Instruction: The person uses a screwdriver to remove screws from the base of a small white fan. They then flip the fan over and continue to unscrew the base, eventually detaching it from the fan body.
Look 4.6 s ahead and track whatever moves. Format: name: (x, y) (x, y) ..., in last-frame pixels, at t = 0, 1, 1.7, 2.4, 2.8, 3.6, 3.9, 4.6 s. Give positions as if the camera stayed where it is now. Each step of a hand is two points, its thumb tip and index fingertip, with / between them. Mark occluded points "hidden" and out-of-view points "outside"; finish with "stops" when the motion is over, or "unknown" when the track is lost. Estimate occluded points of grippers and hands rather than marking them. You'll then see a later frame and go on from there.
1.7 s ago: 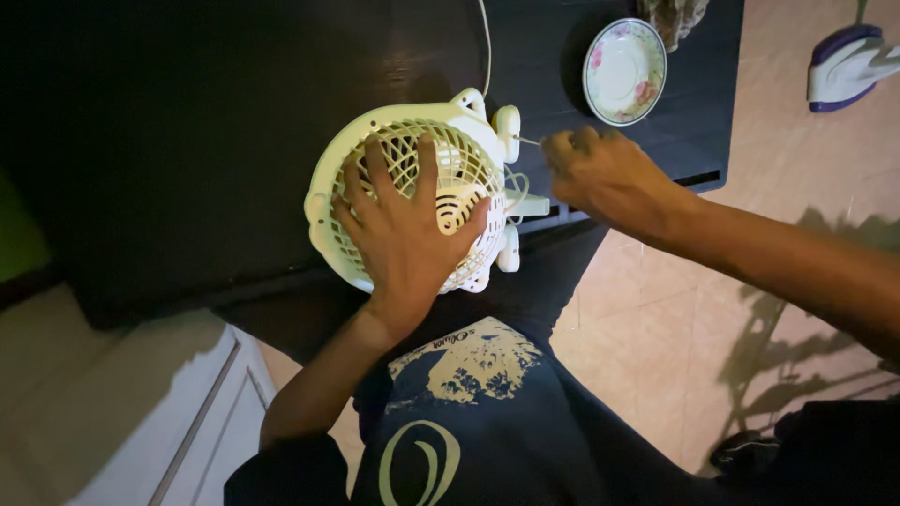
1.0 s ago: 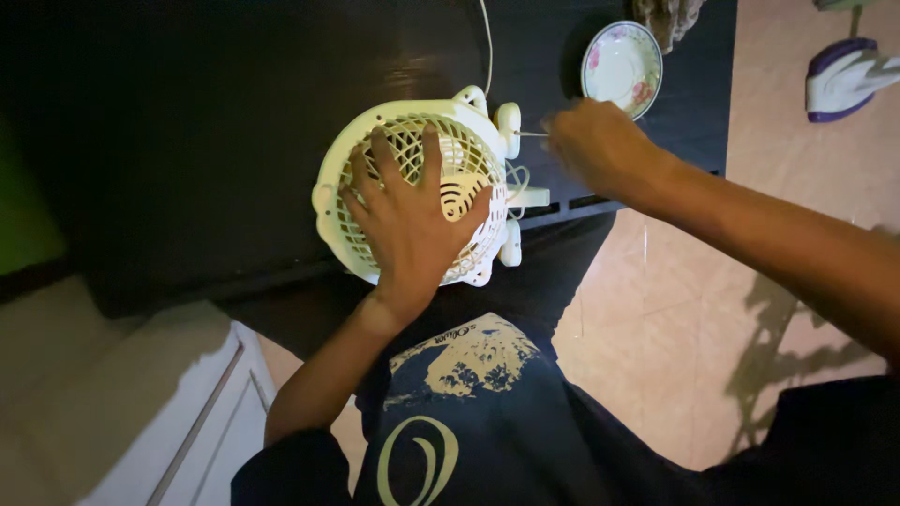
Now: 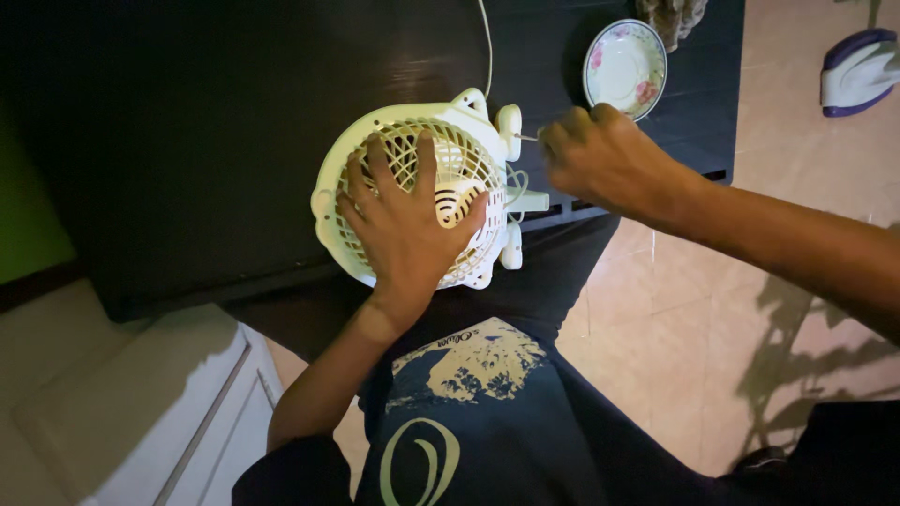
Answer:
small white and yellow fan: (418, 194) (415, 187) (428, 213) (449, 224) (446, 215) (457, 197) (454, 191) (448, 175)
orange-handled screwdriver: (548, 141) (545, 138) (596, 101) (542, 174) (552, 160) (570, 146) (585, 152) (578, 154)
left hand: (482, 196)/(424, 136) (478, 196)/(417, 134) (483, 210)/(430, 139) (475, 225)/(447, 145) (460, 222)/(449, 153) (439, 189)/(444, 149) (584, 203)/(568, 179) (575, 199)/(566, 178)
right hand: (571, 154)/(565, 139) (574, 153)/(556, 133) (588, 144)/(589, 118) (557, 179)/(534, 169) (537, 195)/(520, 173) (559, 156)/(527, 141) (564, 161)/(533, 148) (560, 161)/(536, 148)

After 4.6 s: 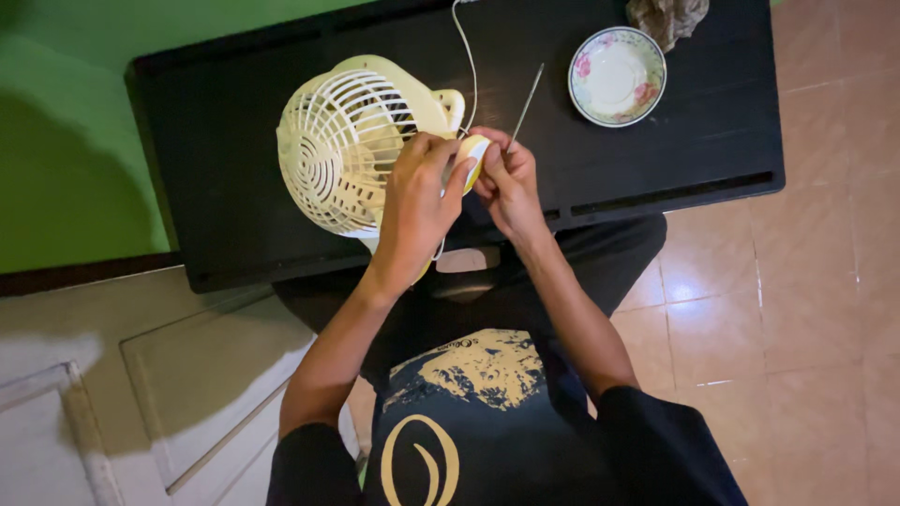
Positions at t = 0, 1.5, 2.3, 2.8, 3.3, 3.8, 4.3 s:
small white and yellow fan: (368, 152) (362, 125) (342, 124) (349, 123) stops
orange-handled screwdriver: (512, 141) (448, 220) (468, 203) (440, 191) (428, 198) (427, 193) (446, 193)
left hand: (468, 165)/(460, 146) (415, 234)/(403, 218) (431, 220)/(414, 204) (436, 218)/(419, 201) (436, 214)/(421, 199) (440, 214)/(424, 200) (444, 212)/(427, 196)
right hand: (492, 147)/(474, 138) (423, 229)/(415, 215) (487, 220)/(468, 201) (454, 211)/(451, 203) (440, 216)/(441, 207) (452, 211)/(451, 206) (462, 210)/(463, 205)

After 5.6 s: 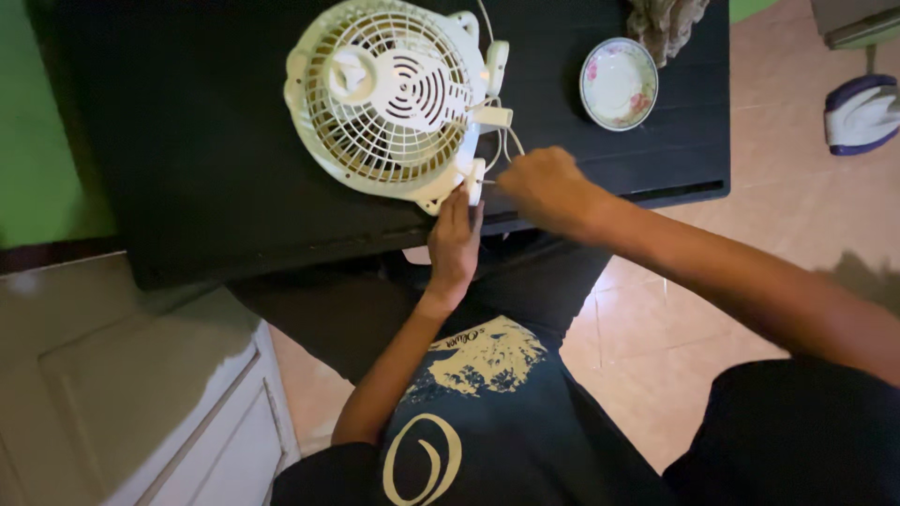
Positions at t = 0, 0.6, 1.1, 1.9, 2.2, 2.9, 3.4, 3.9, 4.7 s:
small white and yellow fan: (390, 98) (378, 76) (412, 67) (481, 89) (475, 98) (448, 127) (409, 142) (413, 129) (449, 26)
orange-handled screwdriver: (501, 183) (491, 87) (535, 77) (576, 31) (610, 69) (616, 81) stops
white power cord: (503, 135) (503, 135) (503, 135) (503, 135) (503, 135) (505, 61) outside outside hidden
crumpled brown cloth: (665, 22) (665, 22) (665, 22) (665, 22) (665, 22) (665, 22) (665, 22) (665, 22) (679, 4)
left hand: (479, 203)/(464, 186) (275, 81)/(292, 79) (342, 107)/(321, 75) (430, 98)/(413, 81) (449, 118)/(414, 104) (400, 180)/(410, 108) (379, 209)/(360, 160) (417, 205)/(385, 147) (507, 21)/outside
right hand: (515, 197)/(516, 197) (464, 120)/(473, 82) (482, 143)/(527, 62) (570, 65)/(558, 35) (607, 84)/(612, 71) (482, 126)/(468, 87) outside (457, 5)/(456, 8) (667, 28)/outside

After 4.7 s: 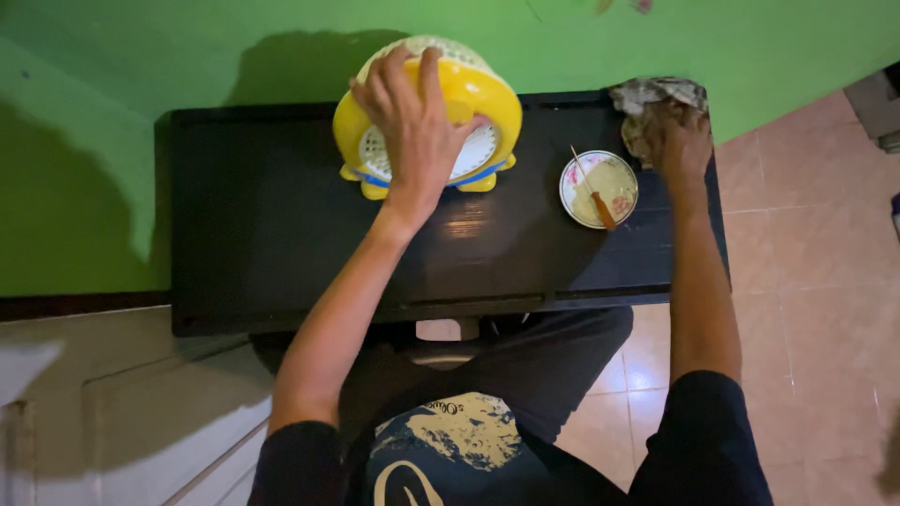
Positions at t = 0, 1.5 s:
small white and yellow fan: (427, 124) (434, 103)
left hand: (485, 123)/(431, 51) (254, 265)/(317, 195)
right hand: (654, 132)/(656, 104) (607, 211)/(555, 172)

